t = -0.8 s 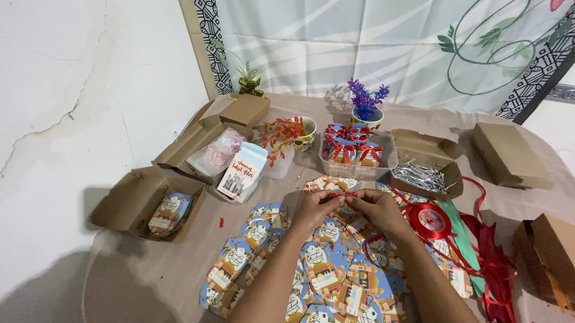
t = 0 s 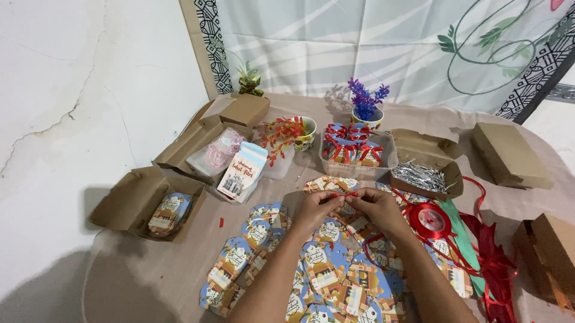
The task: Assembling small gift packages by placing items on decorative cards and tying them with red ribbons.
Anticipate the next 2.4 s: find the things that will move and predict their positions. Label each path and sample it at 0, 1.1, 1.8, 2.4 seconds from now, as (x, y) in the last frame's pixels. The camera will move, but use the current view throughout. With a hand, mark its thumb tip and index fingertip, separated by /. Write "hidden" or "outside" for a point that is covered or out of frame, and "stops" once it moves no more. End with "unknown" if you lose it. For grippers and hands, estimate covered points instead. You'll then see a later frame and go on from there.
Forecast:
right hand: (347, 202)/(349, 203) (347, 197)/(350, 202) (348, 196)/(351, 201) (361, 196)/(359, 189)

